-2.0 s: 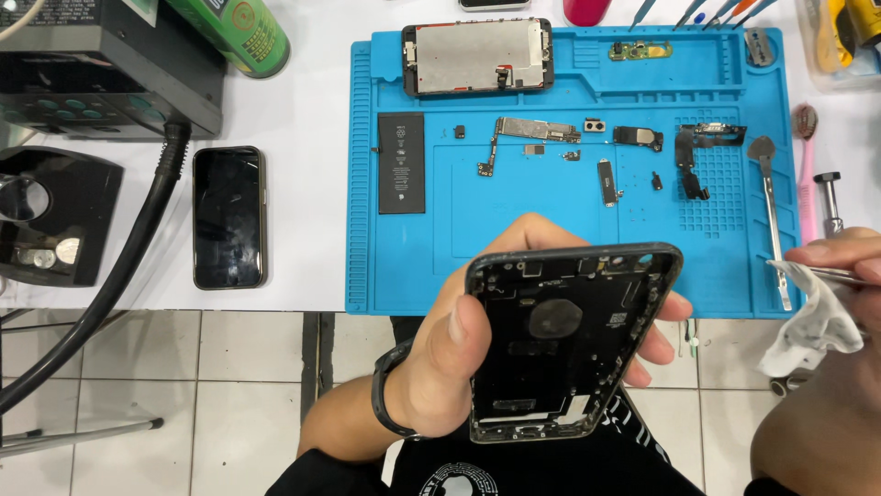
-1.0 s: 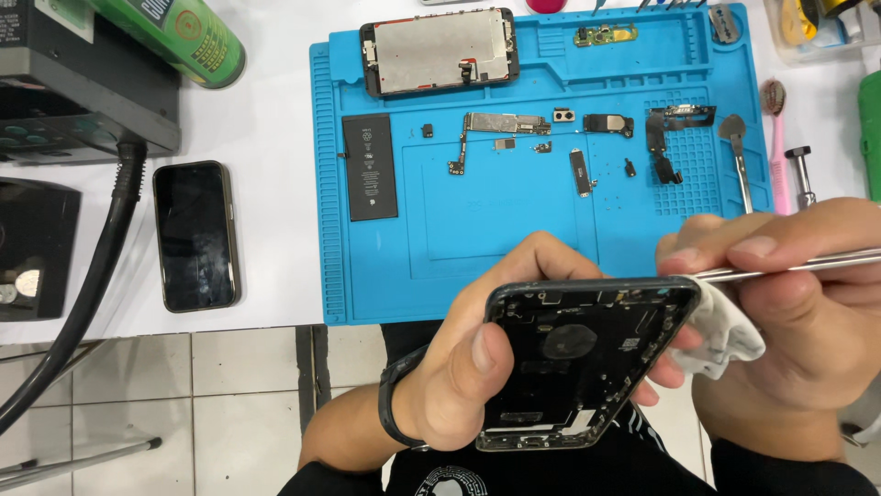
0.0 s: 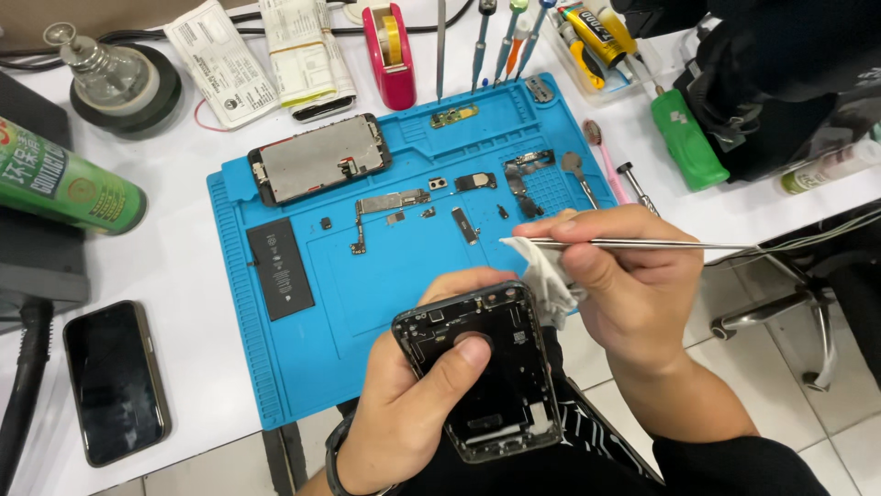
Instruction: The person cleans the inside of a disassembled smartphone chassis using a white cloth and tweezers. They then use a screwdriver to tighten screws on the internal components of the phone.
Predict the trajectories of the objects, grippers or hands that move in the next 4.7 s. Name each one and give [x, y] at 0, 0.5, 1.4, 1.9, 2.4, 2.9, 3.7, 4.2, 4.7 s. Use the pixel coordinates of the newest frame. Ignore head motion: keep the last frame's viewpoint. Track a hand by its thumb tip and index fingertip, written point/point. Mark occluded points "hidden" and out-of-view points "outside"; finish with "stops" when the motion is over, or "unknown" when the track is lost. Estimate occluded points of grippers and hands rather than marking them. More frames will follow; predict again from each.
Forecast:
black smartphone chassis: [482, 372] [465, 349] [462, 344] [462, 349] [463, 340] [482, 343] [510, 326] stops
white cloth: [546, 278] [524, 285] [519, 318] [529, 311] [528, 303] [553, 311] [676, 294] [695, 283] [746, 316]
metal tweezers: [633, 244] [606, 242] [551, 236] [558, 230] [566, 250] [609, 245] [723, 259] [772, 268] [831, 279]
left hand: [482, 336]/[506, 280] [462, 320]/[489, 289] [458, 320]/[465, 300] [461, 322]/[464, 300] [463, 316]/[467, 294] [484, 313]/[484, 310] [514, 303]/[516, 255] [514, 300]/[522, 259] [509, 299]/[514, 261]
right hand: [572, 251]/[564, 241] [604, 238]/[577, 227] [513, 295]/[489, 281] [525, 282]/[524, 266] [517, 282]/[546, 267] [555, 292]/[576, 276] [689, 277]/[710, 286] [702, 267]/[710, 267] [764, 291]/[774, 301]

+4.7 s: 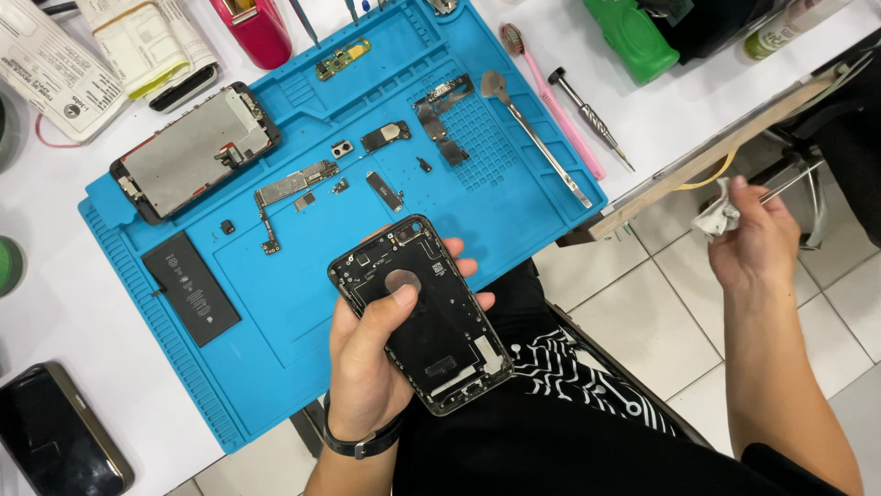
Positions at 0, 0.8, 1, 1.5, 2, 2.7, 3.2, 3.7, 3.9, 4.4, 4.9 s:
black smartphone chassis: [421, 314] [407, 319] [401, 324] [367, 340] [356, 349] [335, 363] [345, 409] [355, 392] [372, 375] [328, 359] [329, 356]
metal tweezers: [785, 185] [741, 154] [760, 175] [703, 179] [611, 108] [584, 114] stops
wooden desk drawer: [716, 156] [708, 174] [703, 169] hidden hidden hidden hidden hidden hidden hidden hidden
left hand: [410, 288]/[420, 234] [396, 294]/[408, 238] [388, 299]/[407, 243] [285, 299]/[350, 244] [253, 315]/[330, 259] [230, 327]/[305, 269] [201, 411]/[326, 251] [239, 370]/[350, 255] [349, 349]/[369, 290] [306, 333]/[307, 297] [302, 329]/[283, 275]
right hand: [734, 182]/[746, 191] [702, 164]/[705, 162] [710, 175]/[715, 184] [708, 183]/[680, 199] [656, 110]/[653, 96] [626, 98]/[633, 76] [431, 293]/[408, 241] [398, 285]/[401, 258] [411, 272]/[422, 260] [455, 203]/[456, 194] [430, 158]/[421, 159]

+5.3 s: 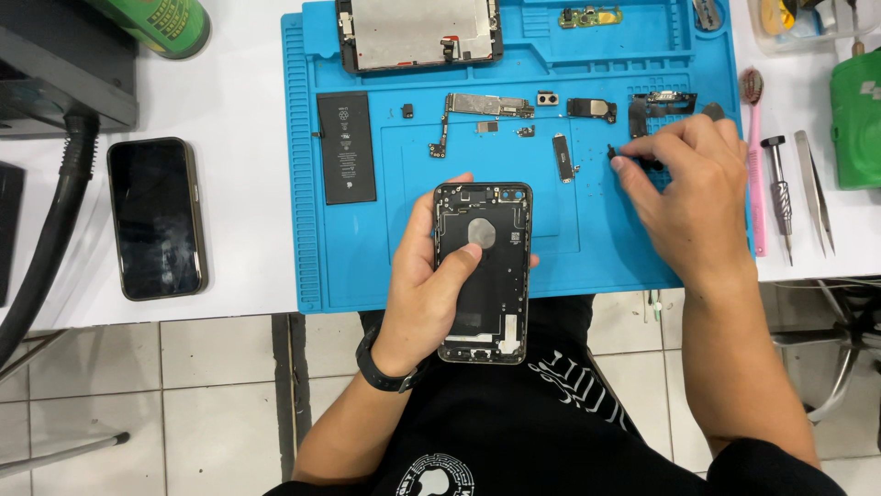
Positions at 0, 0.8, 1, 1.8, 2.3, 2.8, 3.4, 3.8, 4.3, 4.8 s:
black smartphone chassis: [482, 273] [471, 185] [474, 204] [539, 291] [546, 291] [551, 288] [585, 279] [588, 276] [581, 281] [588, 290]
black charging port flex cable: [652, 109] [652, 109] [652, 109] [652, 109] [652, 109] [694, 104] [604, 222] [580, 231] stops
left hand: [478, 243]/[470, 182] [444, 203]/[409, 151] [442, 229]/[397, 179] [521, 262]/[527, 194] [527, 258]/[528, 195] [534, 252]/[530, 177] [561, 245]/[567, 174] [569, 242]/[564, 174] [554, 254]/[559, 181] [552, 286]/[560, 185]
right hand: [618, 157]/[625, 152] [563, 274]/[563, 254] [549, 259]/[555, 266] [662, 189]/[645, 177] [673, 100]/[670, 72] [726, 106]/[733, 86] [633, 228]/[645, 197] [597, 237]/[604, 201] [598, 230]/[614, 198] [604, 233]/[617, 202]

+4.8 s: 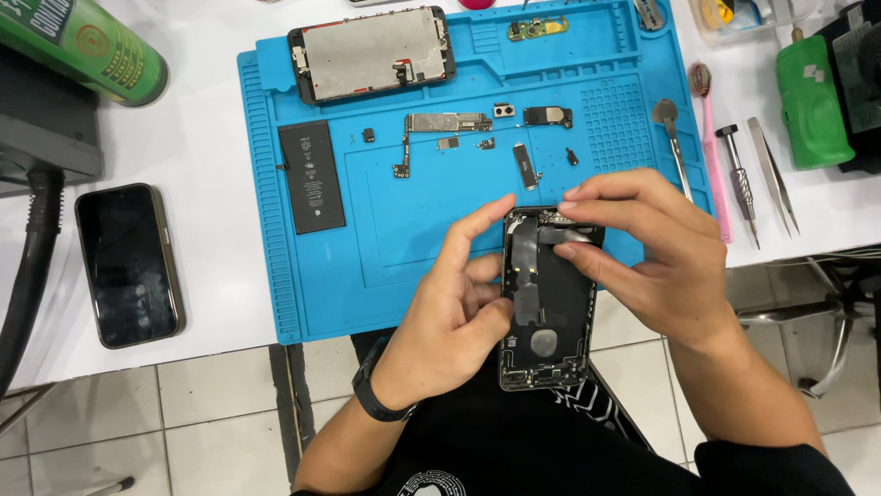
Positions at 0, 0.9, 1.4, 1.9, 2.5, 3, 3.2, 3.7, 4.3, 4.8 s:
black smartphone chassis: [549, 299] [541, 333] [542, 329] [545, 326] [528, 329] [522, 330] [521, 329] [525, 334] stops
black charging port flex cable: [537, 245] [528, 294] [527, 303] [529, 304] [510, 308] [506, 308] [504, 307] [513, 310] stops
left hand: [514, 299]/[512, 199] [531, 261]/[535, 259] [533, 279]/[534, 263] [529, 279]/[535, 265] [510, 281]/[515, 265] [506, 283]/[504, 274] [502, 277]/[503, 272] [507, 290]/[510, 276] [509, 296]/[509, 281] [514, 296]/[512, 278]
right hand: [560, 242]/[568, 211] [545, 284]/[556, 255] [552, 278]/[553, 248] [549, 273]/[555, 253] [540, 263]/[543, 243] [530, 267]/[531, 246] [531, 271]/[529, 245] [549, 269]/[541, 249] [548, 272]/[545, 250] [549, 271]/[544, 258]

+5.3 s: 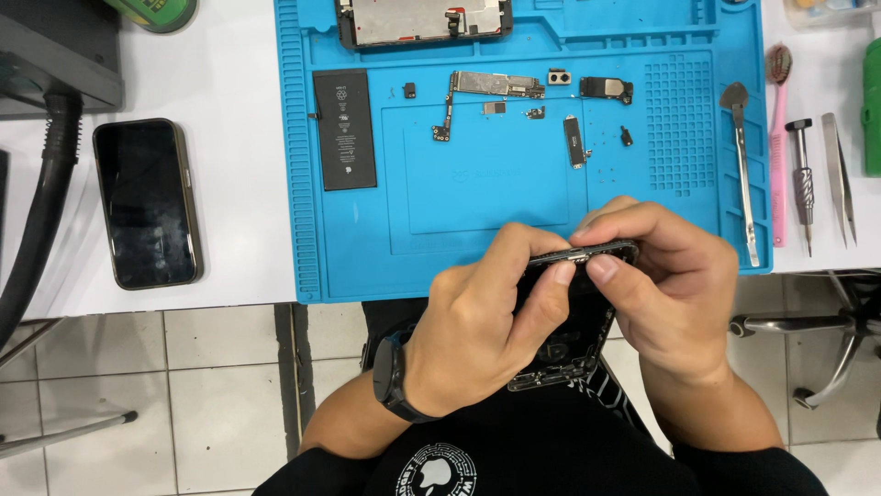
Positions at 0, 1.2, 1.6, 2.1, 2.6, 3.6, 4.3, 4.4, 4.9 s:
black smartphone chassis: [569, 316] [569, 330] [567, 329] [565, 331] [564, 332] [562, 336] [551, 323] [547, 318] [511, 272]
black charging port flex cable: [564, 291] [558, 302] [557, 302] [555, 303] [554, 303] [553, 305] [542, 295] [542, 287] [543, 246]
left hand: [562, 274]/[559, 255] [553, 281]/[570, 262] [551, 276]/[566, 263] [549, 271]/[564, 269] [546, 274]/[561, 272] [561, 285]/[557, 274] [552, 265]/[553, 257] [546, 271]/[554, 230] [540, 320]/[550, 231]
right hand: [591, 258]/[585, 241] [585, 270]/[594, 251] [583, 270]/[593, 251] [581, 273]/[594, 254] [579, 275]/[590, 253] [578, 272]/[591, 256] [572, 258]/[580, 242] [576, 250]/[581, 238] [572, 243]/[571, 218]

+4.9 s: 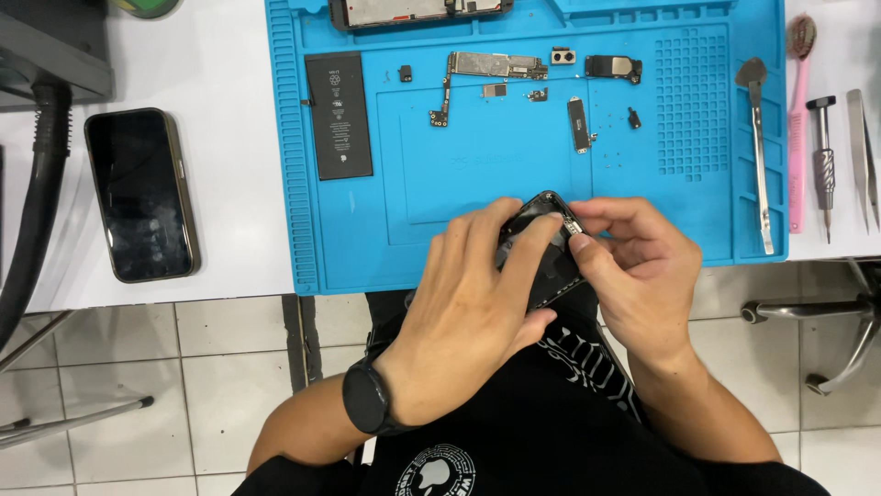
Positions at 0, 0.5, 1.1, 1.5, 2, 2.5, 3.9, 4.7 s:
black smartphone chassis: [512, 265] [478, 238] [467, 224] [467, 219] stops
black charging port flex cable: [545, 237] [537, 232] [530, 220] [531, 206] [536, 205] [537, 204] [529, 205] [529, 191]
silver precision screwdriver: [825, 167] [825, 167] [825, 167] [825, 167] [825, 167] [834, 153] [749, 132] [725, 197]
left hand: [542, 313]/[551, 222] [502, 288]/[540, 208] [483, 261]/[532, 202] [483, 254]/[540, 217] [521, 267]/[540, 225] [526, 259]/[546, 224] [521, 256]/[540, 220] [569, 223]/[552, 216]
right hand: [576, 233]/[576, 207] [620, 233]/[614, 217] [743, 198]/[738, 196] [852, 196]/[845, 191] outside [833, 167]/[840, 150] [703, 124]/[870, 76] [689, 192]/[856, 146]

